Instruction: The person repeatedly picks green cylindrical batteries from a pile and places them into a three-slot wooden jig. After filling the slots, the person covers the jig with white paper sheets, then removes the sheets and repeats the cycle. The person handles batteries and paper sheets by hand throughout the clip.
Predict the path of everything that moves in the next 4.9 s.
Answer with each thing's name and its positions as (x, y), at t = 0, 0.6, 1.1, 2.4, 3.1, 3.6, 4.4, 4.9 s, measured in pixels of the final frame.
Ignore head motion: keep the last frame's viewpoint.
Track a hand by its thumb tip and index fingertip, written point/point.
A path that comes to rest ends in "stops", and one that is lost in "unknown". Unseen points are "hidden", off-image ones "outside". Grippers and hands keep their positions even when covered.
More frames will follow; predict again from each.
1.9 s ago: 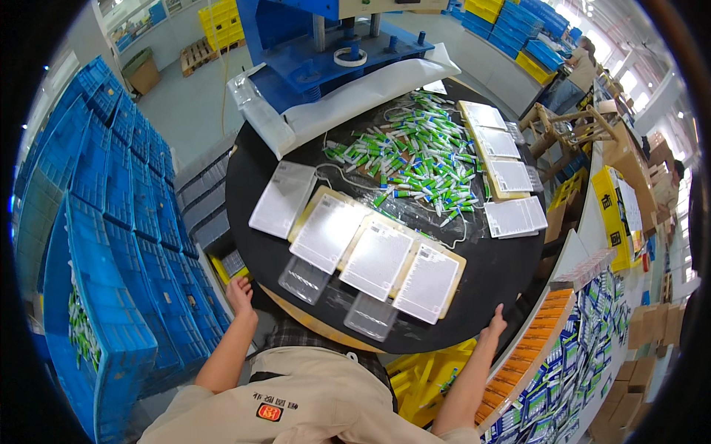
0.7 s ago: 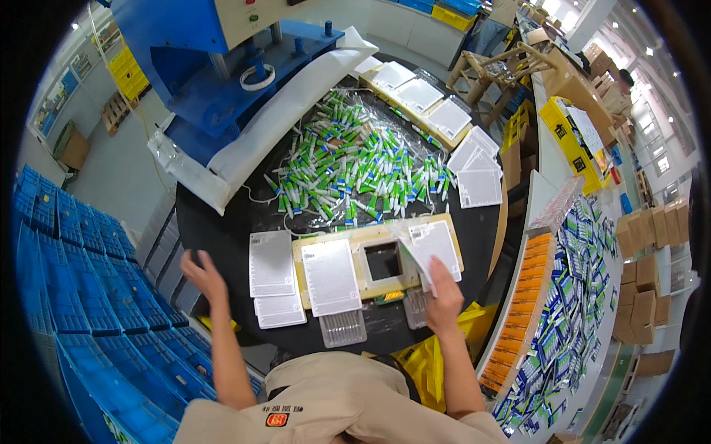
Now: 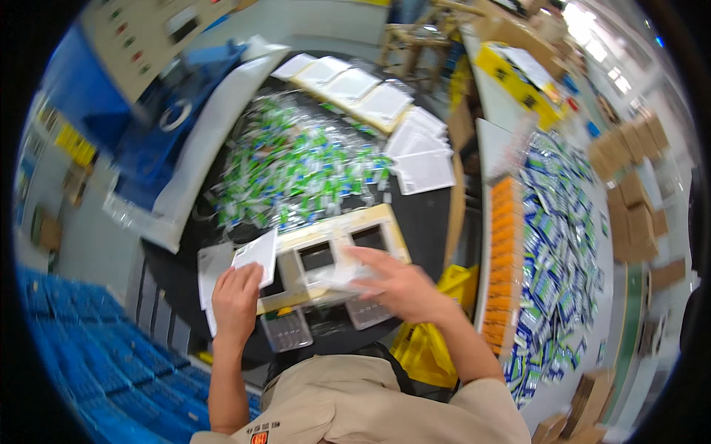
white-backed blister pack: (258, 256) (552, 227) hidden hidden hidden hidden hidden hidden
white-backed blister pack: (340, 275) (552, 227) hidden hidden hidden hidden hidden hidden
white-backed blister pack: (342, 275) (552, 226) hidden hidden hidden hidden hidden hidden
clear plastic blister tray: (287, 329) (287, 329) (272, 331) (251, 279) (260, 277) stops
clear plastic blister tray: (370, 311) (370, 311) (356, 310) (303, 268) (311, 261) stops
clear plastic blister tray: hidden hidden hidden (358, 313) (367, 248) stops
green and white tube: hidden hidden hidden hidden hidden (292, 208) (306, 259) (306, 259)
left hand: (259, 292)/(263, 274) (295, 355)/(287, 341) (286, 352)/(284, 346) (289, 296)/(280, 285) (349, 270)/(332, 265) (319, 302)/(319, 295) (279, 228)/(271, 225) (292, 215)/(285, 213)
right hand: (372, 291)/(357, 280) (562, 248)/(554, 242) (366, 334)/(367, 326) (320, 282)/(317, 278) (376, 271)/(375, 266) (302, 215)/(305, 207) (316, 247)/(320, 236) (318, 247)/(306, 240)

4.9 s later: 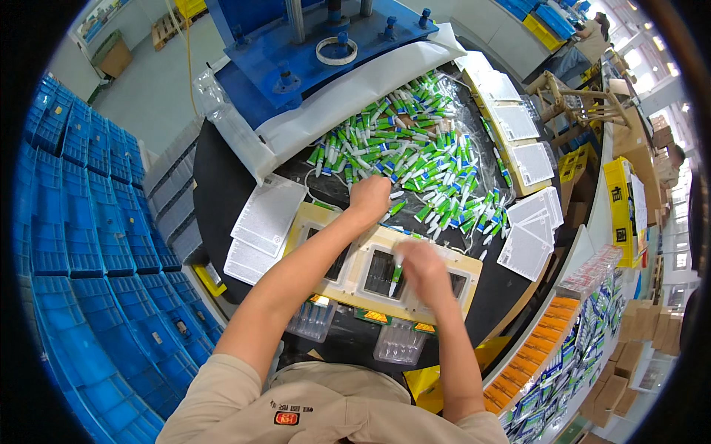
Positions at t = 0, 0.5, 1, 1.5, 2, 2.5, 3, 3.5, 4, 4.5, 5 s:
green and white tube: hidden (432, 203) (445, 223) (391, 277) stops
green and white tube: hidden hidden hidden hidden hidden hidden (374, 181) (335, 253) stops
green and white tube: hidden hidden hidden hidden hidden hidden (355, 187) (310, 257) (310, 240) (317, 247) (310, 245)
green and white tube: hidden hidden hidden hidden hidden hidden hidden hidden hidden (359, 196) (315, 247)
left hand: (388, 201)/(381, 195) (369, 286)/(380, 277) (379, 293)/(376, 274) (373, 303)/(374, 278) (365, 245)/(364, 232) (341, 198)/(349, 186) (345, 190)/(352, 181) (312, 264)/(313, 253) (308, 274)/(317, 257) (317, 284)/(318, 253) (322, 291)/(320, 257)
right hand: (404, 260)/(398, 248) (425, 203)/(437, 213) (433, 222)/(436, 214) (405, 253)/(401, 238) (426, 277)/(423, 267) (415, 272)/(411, 261) (373, 188)/(381, 182) (338, 270)/(346, 245) (354, 228)/(348, 217) (367, 200)/(364, 194) (373, 214)/(372, 207)

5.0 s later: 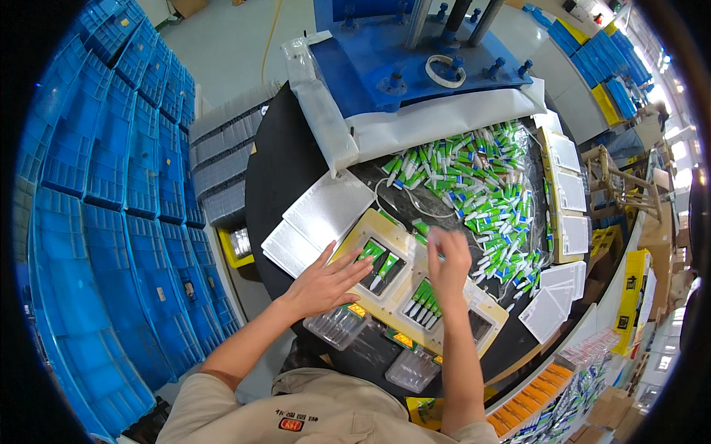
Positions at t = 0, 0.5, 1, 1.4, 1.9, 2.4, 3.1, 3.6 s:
green and white tube: (423, 230) (381, 266) stops
green and white tube: hidden hidden hidden (434, 193) (398, 285) (384, 268) stops
green and white tube: hidden hidden hidden (424, 164) (411, 190) (360, 268) (391, 293) (457, 332)
green and white tube: hidden hidden hidden hidden hidden hidden (434, 184) (498, 298)
left hand: (357, 299)/(366, 267) (352, 297)/(359, 268) (367, 294)/(376, 266) (426, 184)/(416, 172) (406, 202)/(400, 192) (354, 275)/(351, 265) (386, 306)/(388, 303) (447, 347)/(449, 344)
right hand: (432, 241)/(434, 234) (377, 297)/(374, 279) (416, 252)/(424, 245) (433, 203)/(440, 198) (386, 298)/(390, 284) (389, 289)/(382, 270) (431, 183)/(439, 187) (499, 310)/(503, 298)

